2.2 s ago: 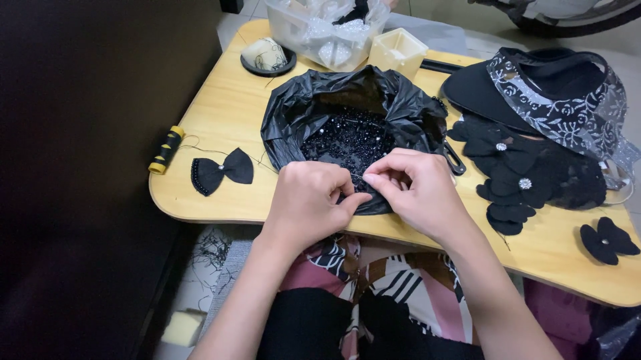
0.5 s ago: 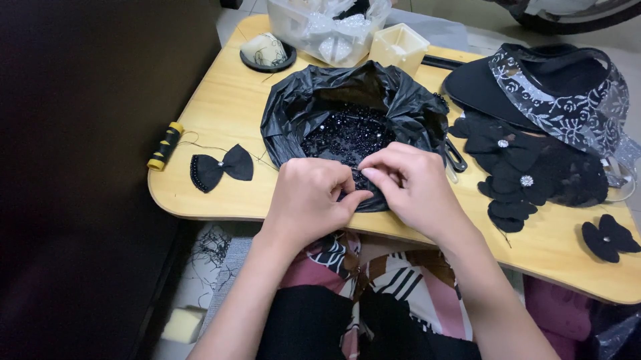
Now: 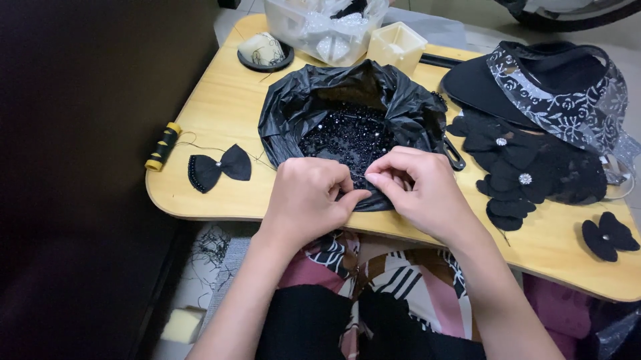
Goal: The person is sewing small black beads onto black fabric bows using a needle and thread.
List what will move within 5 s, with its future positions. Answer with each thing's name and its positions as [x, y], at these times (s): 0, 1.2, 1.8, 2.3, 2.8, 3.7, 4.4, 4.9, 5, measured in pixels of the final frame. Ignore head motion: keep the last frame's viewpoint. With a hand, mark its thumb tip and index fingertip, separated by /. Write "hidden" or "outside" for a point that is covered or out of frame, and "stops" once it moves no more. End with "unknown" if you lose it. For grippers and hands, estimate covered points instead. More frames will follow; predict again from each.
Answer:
sewing needle with black thread: hidden hidden hidden [366, 133] [383, 127] [454, 122] hidden hidden hidden
left hand: [359, 197]/[346, 198] [357, 198]/[345, 198] [367, 190]/[350, 186] [359, 126]/[358, 110] [384, 137]/[387, 132] [258, 139]/[265, 151] [331, 135]/[332, 145] [334, 161]/[337, 161] [332, 160]/[334, 162]
right hand: [376, 178]/[370, 181] [372, 181]/[356, 172] [372, 176]/[361, 172] [372, 135]/[365, 127] [389, 130]/[391, 124] [463, 116]/[457, 125] [388, 132]/[384, 105] [340, 159]/[335, 173] [341, 156]/[346, 183]

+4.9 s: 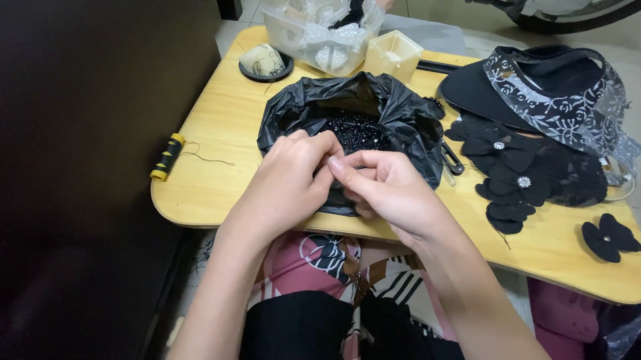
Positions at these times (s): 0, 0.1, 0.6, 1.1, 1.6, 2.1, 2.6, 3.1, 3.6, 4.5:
black fabric bow with beaded edge: hidden hidden [332, 194] [340, 192] [358, 187] [362, 189] [364, 191] [359, 190] [343, 188] [222, 169]
left hand: [331, 167]/[334, 167] [329, 166]/[331, 168] [343, 176]/[341, 170] [342, 174]/[349, 172] [345, 170]/[349, 160] [351, 170]/[355, 163] [350, 169]/[356, 162] [348, 169]/[353, 162] [333, 168]/[339, 163] [202, 149]/[201, 140]
right hand: [337, 165]/[332, 179] [338, 162]/[344, 188] [358, 163]/[352, 166] [354, 164]/[351, 160] [366, 164]/[357, 157] [368, 166]/[365, 156] [371, 162]/[369, 153] [370, 155]/[366, 140] [370, 162]/[363, 155] [438, 143]/[437, 146]

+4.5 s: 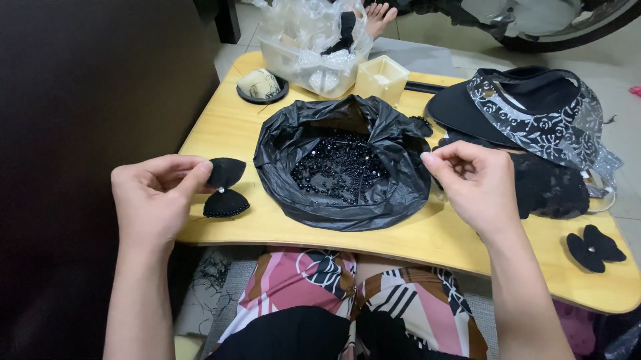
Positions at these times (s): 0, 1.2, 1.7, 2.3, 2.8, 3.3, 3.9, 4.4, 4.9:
black fabric bow with beaded edge: [223, 188] [213, 173] [315, 184] [328, 200] [331, 198] [337, 197] [348, 201] [245, 181] [304, 196]
left hand: [205, 169]/[203, 160] [187, 158]/[187, 154] [299, 165]/[303, 164] [319, 165]/[333, 170] [321, 166]/[336, 173] [330, 167]/[342, 177] [351, 180]/[365, 183] [229, 165]/[227, 146] [297, 180]/[306, 171]
right hand: [428, 160]/[428, 163] [519, 136]/[510, 125] [348, 174]/[330, 181] [344, 187]/[325, 184] [348, 189]/[329, 186] [347, 176]/[337, 184] [390, 149]/[384, 154] [554, 128]/[533, 142] [385, 173]/[373, 163]

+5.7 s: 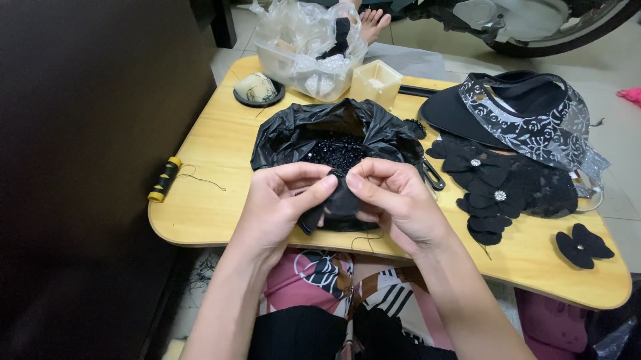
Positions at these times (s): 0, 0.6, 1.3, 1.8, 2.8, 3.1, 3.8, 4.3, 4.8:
right hand: [349, 178]/[346, 186] [348, 182]/[343, 188] [354, 171]/[349, 171] [351, 174]/[346, 174] [348, 177]/[343, 178] [346, 176]/[341, 170] [346, 180]/[334, 169] [348, 179]/[336, 169] [335, 197]/[327, 179]

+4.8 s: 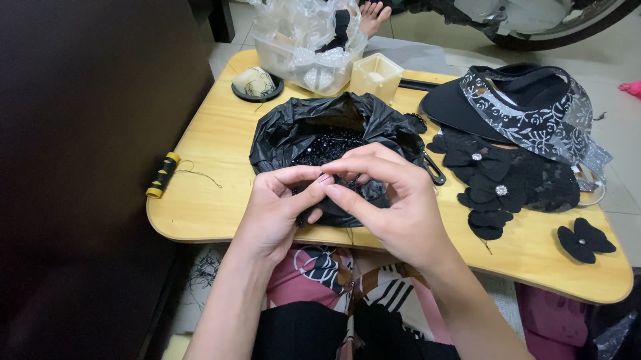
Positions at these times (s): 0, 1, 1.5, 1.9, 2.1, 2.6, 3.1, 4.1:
black fabric bow with beaded edge: [322, 204] [197, 197] [196, 199] [209, 190] [224, 186] [297, 204] [310, 209] [313, 218]
sewing needle with black thread: hidden [515, 123] [484, 126] [442, 138] [414, 147] [346, 168] [327, 183] [331, 193]
left hand: [326, 183]/[332, 172] [209, 191]/[202, 183] [188, 174]/[198, 172] [193, 162]/[200, 161] [209, 159]/[219, 157] [300, 178]/[307, 182] [316, 189]/[320, 192] [323, 193]/[329, 203]
right hand: [333, 194]/[326, 175] [518, 125]/[509, 126] [484, 128]/[470, 129] [473, 128]/[460, 131] [464, 129]/[452, 131] [356, 167]/[350, 161] [336, 174]/[331, 177] [335, 184]/[330, 185]

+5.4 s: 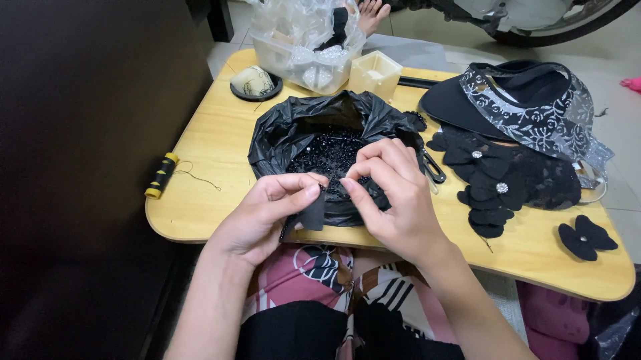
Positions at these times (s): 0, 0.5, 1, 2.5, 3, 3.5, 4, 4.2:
black fabric bow with beaded edge: [304, 213] [307, 210] [312, 204] [316, 207] [315, 207] [217, 179] [228, 187] [296, 197]
sewing needle with black thread: hidden [331, 184] [327, 175] [326, 177] [375, 167] [426, 157] hidden hidden
left hand: [315, 190]/[322, 202] [318, 198]/[325, 197] [321, 184]/[321, 180] [305, 167]/[311, 174] [322, 178]/[316, 173] [210, 145]/[201, 146] [224, 163]/[220, 155] [302, 176]/[299, 163]
right hand: [345, 174]/[347, 184] [348, 179]/[323, 163] [340, 179]/[334, 174] [335, 188]/[340, 173] [337, 178]/[334, 182] [434, 165]/[435, 166] [460, 149]/[488, 123] [366, 160]/[377, 134]

